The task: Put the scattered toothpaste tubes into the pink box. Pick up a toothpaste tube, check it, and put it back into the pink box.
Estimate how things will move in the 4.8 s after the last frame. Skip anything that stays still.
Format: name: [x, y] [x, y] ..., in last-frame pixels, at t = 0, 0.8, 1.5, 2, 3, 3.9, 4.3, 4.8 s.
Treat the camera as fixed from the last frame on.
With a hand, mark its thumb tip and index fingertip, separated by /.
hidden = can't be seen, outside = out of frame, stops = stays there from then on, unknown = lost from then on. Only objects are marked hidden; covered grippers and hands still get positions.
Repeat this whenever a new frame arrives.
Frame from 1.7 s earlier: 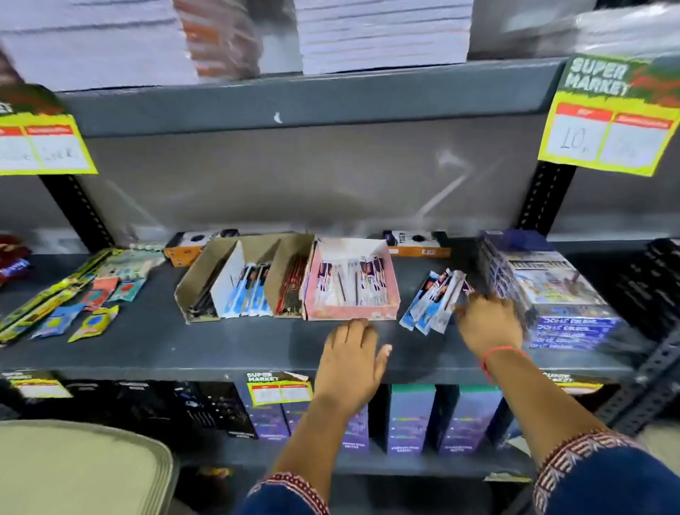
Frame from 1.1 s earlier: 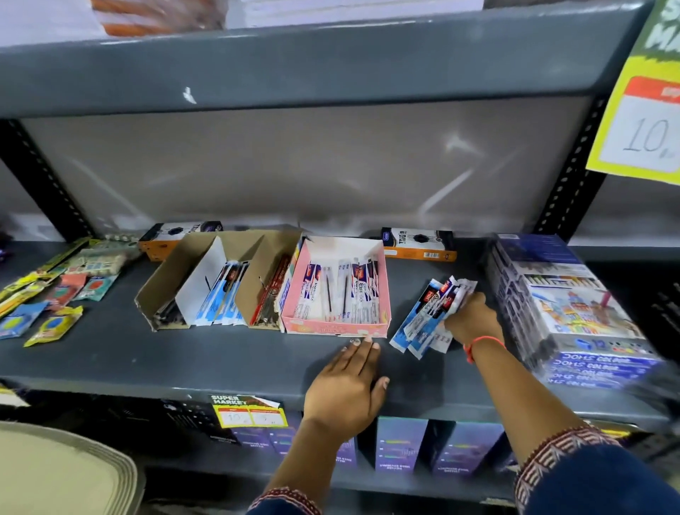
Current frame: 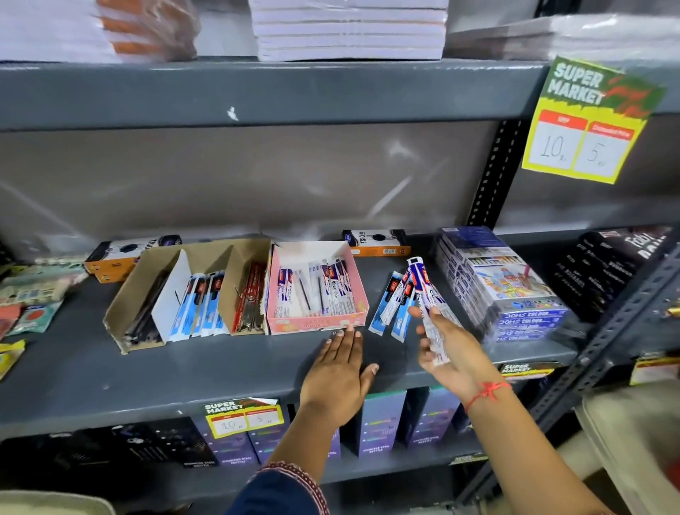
white toothpaste packet: [427, 308] [384, 294] [341, 275] [342, 283] [342, 283] [342, 283] [342, 283] hidden
white toothpaste packet: [446, 310] [446, 310] [446, 310] [446, 310] [441, 312] [314, 294] [314, 295] [345, 279]
left hand: [373, 360]/[357, 325] [360, 362]/[345, 327] [312, 373]/[305, 351] [308, 366]/[303, 345] [308, 357]/[299, 328] stops
right hand: [425, 312]/[403, 310] [384, 307]/[384, 296] [350, 277]/[348, 275] [366, 272]/[360, 272] [449, 331]/[448, 333] [315, 329]/[324, 321] [314, 329]/[322, 321] [353, 290]/[346, 282]

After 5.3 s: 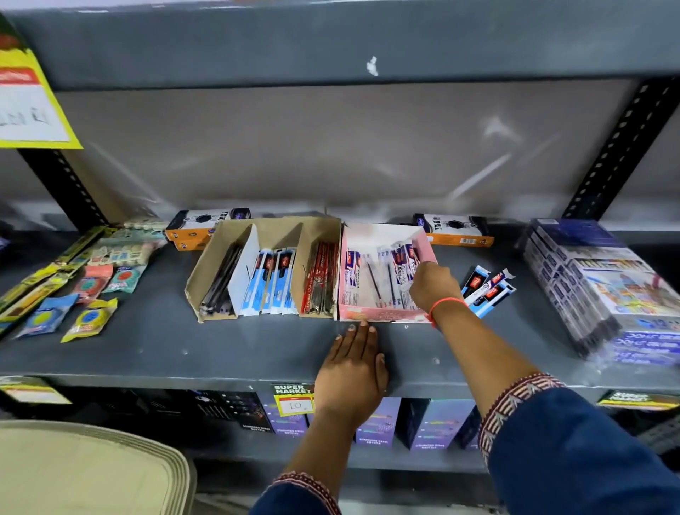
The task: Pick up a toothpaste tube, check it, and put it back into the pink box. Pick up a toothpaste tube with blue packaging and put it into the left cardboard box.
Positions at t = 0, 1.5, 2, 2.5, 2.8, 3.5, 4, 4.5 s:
blue toothpaste packet: [491, 302] [511, 287] [515, 300] [464, 288] [449, 283] [412, 280] [284, 266] [252, 265]
left hand: [379, 371]/[370, 346] [379, 352]/[370, 317] [379, 351]/[370, 317] [379, 351]/[371, 316] [380, 350]/[370, 316] [378, 349]/[367, 318] [274, 347]/[265, 320] [220, 343]/[207, 316]
right hand: [429, 281]/[426, 278] [513, 315]/[512, 307] [506, 306]/[502, 304] [458, 312]/[468, 295] [441, 312]/[449, 296] [408, 304]/[417, 290] [291, 285]/[295, 272] [275, 269]/[263, 265]

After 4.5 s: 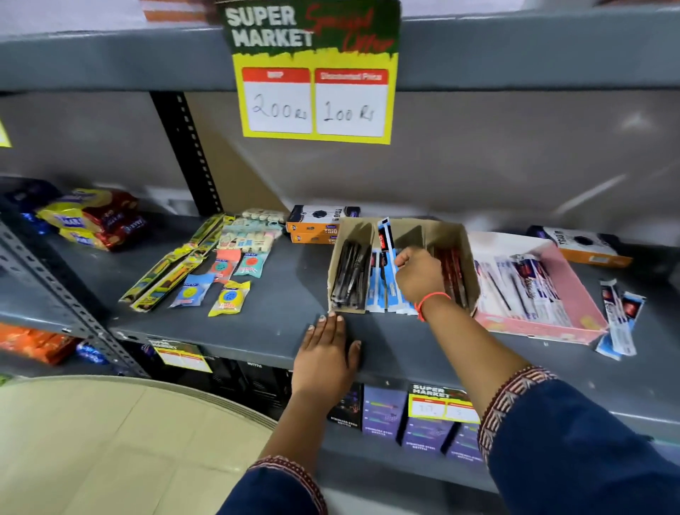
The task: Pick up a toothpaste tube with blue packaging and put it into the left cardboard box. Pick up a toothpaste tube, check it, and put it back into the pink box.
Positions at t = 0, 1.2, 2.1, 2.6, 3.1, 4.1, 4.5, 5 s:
blue toothpaste packet: [390, 263] [403, 281] stops
white toothpaste packet: [617, 317] [617, 317] [618, 304] [626, 300] [572, 269] [544, 261] [547, 284] [546, 289]
left hand: [354, 336]/[337, 307] [370, 337]/[343, 309] [471, 346]/[430, 317] stops
right hand: [413, 269]/[396, 264] [486, 262]/[471, 247] [628, 333]/[647, 320] [630, 321]/[627, 311] [555, 308]/[570, 305] [548, 294]/[551, 286] [569, 297]/[560, 300] [618, 285]/[604, 280]

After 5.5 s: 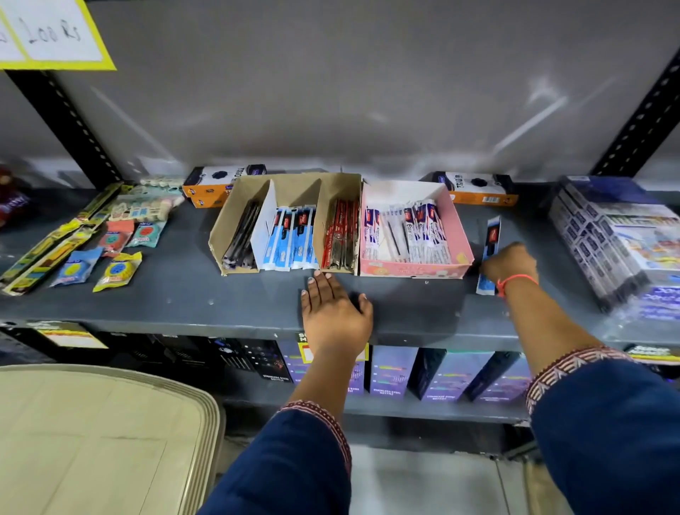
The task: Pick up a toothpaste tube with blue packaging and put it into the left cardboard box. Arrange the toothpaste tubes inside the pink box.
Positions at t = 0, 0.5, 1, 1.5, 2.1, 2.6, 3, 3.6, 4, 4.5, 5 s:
blue toothpaste packet: [489, 256] [472, 209] [381, 241] [359, 234] [278, 246] [276, 243] [285, 230] [290, 236] stops
left hand: [357, 292]/[321, 268] [357, 295]/[322, 270] [360, 294]/[323, 269] [352, 297]/[320, 272] [252, 296]/[220, 278] [246, 292]/[214, 269] [245, 292]/[215, 268] [249, 290]/[215, 273] [306, 294]/[270, 276] [348, 289]/[312, 266] [346, 289]/[313, 265]
right hand: [489, 266]/[505, 259] [448, 231]/[457, 226] [378, 279]/[379, 264] [362, 267]/[366, 254] [300, 272]/[282, 267] [299, 261]/[288, 255] [292, 246]/[285, 253] [303, 255]/[290, 241] [372, 235]/[355, 218] [411, 249]/[407, 246] [399, 245]/[400, 245]

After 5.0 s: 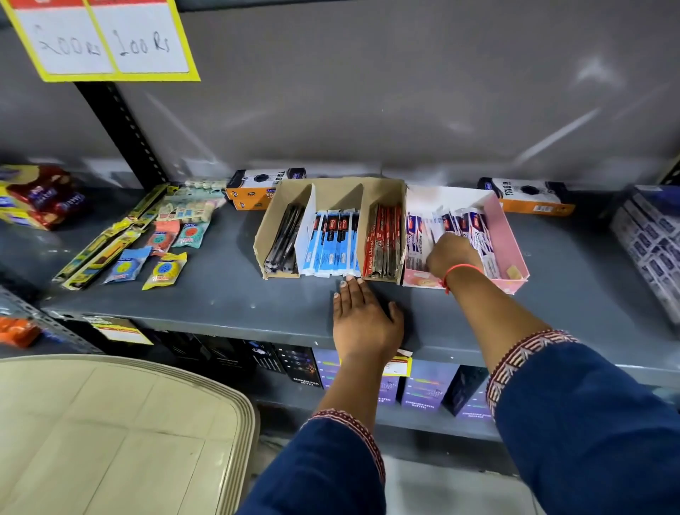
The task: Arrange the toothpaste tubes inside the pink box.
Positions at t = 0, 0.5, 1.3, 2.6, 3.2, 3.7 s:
right hand: [445, 256]/[445, 255] [444, 246]/[439, 243] [456, 247]/[459, 243] [462, 240]/[457, 237] [450, 243]/[454, 241] [461, 242]/[467, 245]

